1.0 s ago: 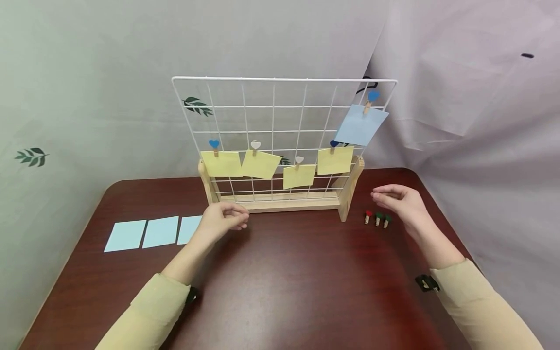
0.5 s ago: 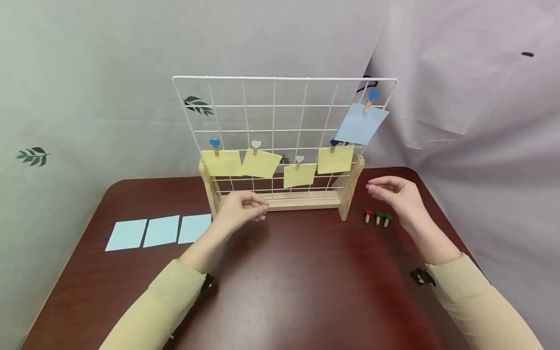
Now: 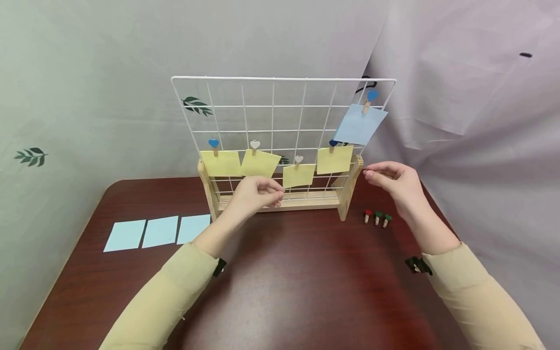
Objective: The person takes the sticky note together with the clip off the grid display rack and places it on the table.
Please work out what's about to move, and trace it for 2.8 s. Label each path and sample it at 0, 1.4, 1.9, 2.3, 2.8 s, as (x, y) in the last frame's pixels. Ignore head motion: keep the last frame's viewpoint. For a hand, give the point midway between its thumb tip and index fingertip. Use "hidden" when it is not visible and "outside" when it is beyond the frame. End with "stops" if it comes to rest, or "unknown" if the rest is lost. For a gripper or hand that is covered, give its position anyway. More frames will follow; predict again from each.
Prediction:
left hand: (279, 195) (322, 145) (333, 123) (342, 113) (347, 111)
right hand: (366, 172) (379, 119) (383, 104) (380, 98) (375, 95)

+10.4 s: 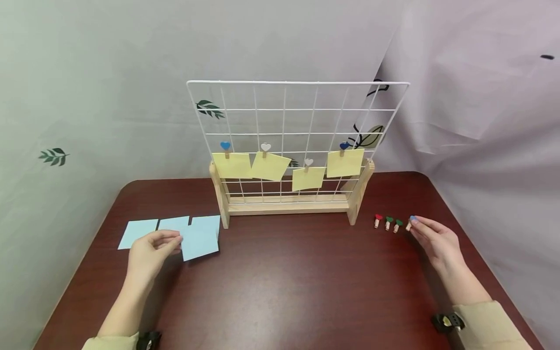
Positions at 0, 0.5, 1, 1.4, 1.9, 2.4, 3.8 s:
light blue sticky note: (200, 241) (173, 252) (148, 263) (133, 267) (127, 265) (125, 265) (117, 272)
left hand: (173, 239) (145, 251) (118, 260) (101, 263) (94, 265) (95, 264) (90, 259)

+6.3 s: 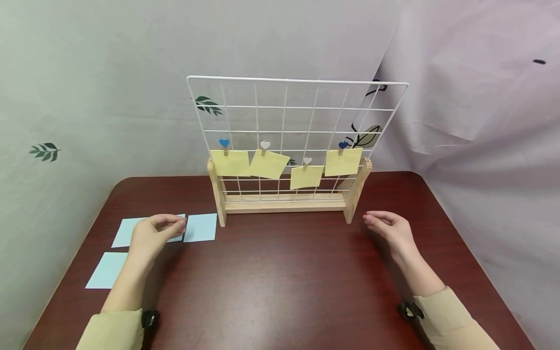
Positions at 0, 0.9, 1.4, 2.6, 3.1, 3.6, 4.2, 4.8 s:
left hand: (176, 223) (193, 210) (205, 203) (223, 182) (223, 178) stops
right hand: (365, 216) (344, 212) (326, 203) (273, 177) (241, 157) (220, 142) (219, 142) (229, 141)

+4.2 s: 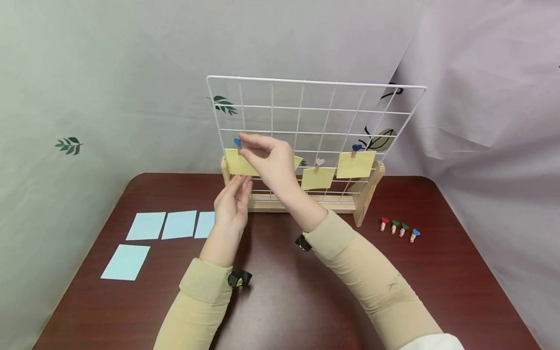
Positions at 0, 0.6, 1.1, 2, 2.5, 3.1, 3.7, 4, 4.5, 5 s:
wooden clip with blue heart: (238, 145) (238, 145) (238, 145) (238, 145) (239, 140) (239, 144) (238, 145) (239, 144) (240, 142) (251, 151)
right hand: (234, 141) (243, 141) (236, 138) (233, 135) (234, 132) (235, 135) (235, 135) (235, 137) (237, 137) (250, 149)

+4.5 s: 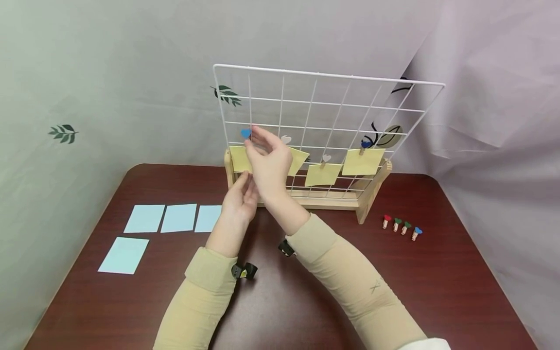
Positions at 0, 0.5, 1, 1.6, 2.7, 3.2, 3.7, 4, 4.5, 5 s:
yellow sticky note: (241, 159) (248, 162) (249, 176) (246, 198) (211, 235) (195, 246) (177, 253) (169, 254) stops
wooden clip with blue heart: (246, 136) (257, 146) (269, 160) (284, 175) (309, 204) (322, 211) (346, 214) (358, 217) (376, 223) (385, 230)
left hand: (242, 170) (242, 175) (240, 190) (233, 214) (197, 251) (180, 264) (162, 269) (153, 272) (148, 270) (145, 273)
right hand: (242, 131) (256, 144) (267, 160) (282, 176) (307, 206) (322, 213) (347, 216) (360, 218) (378, 223) (387, 231)

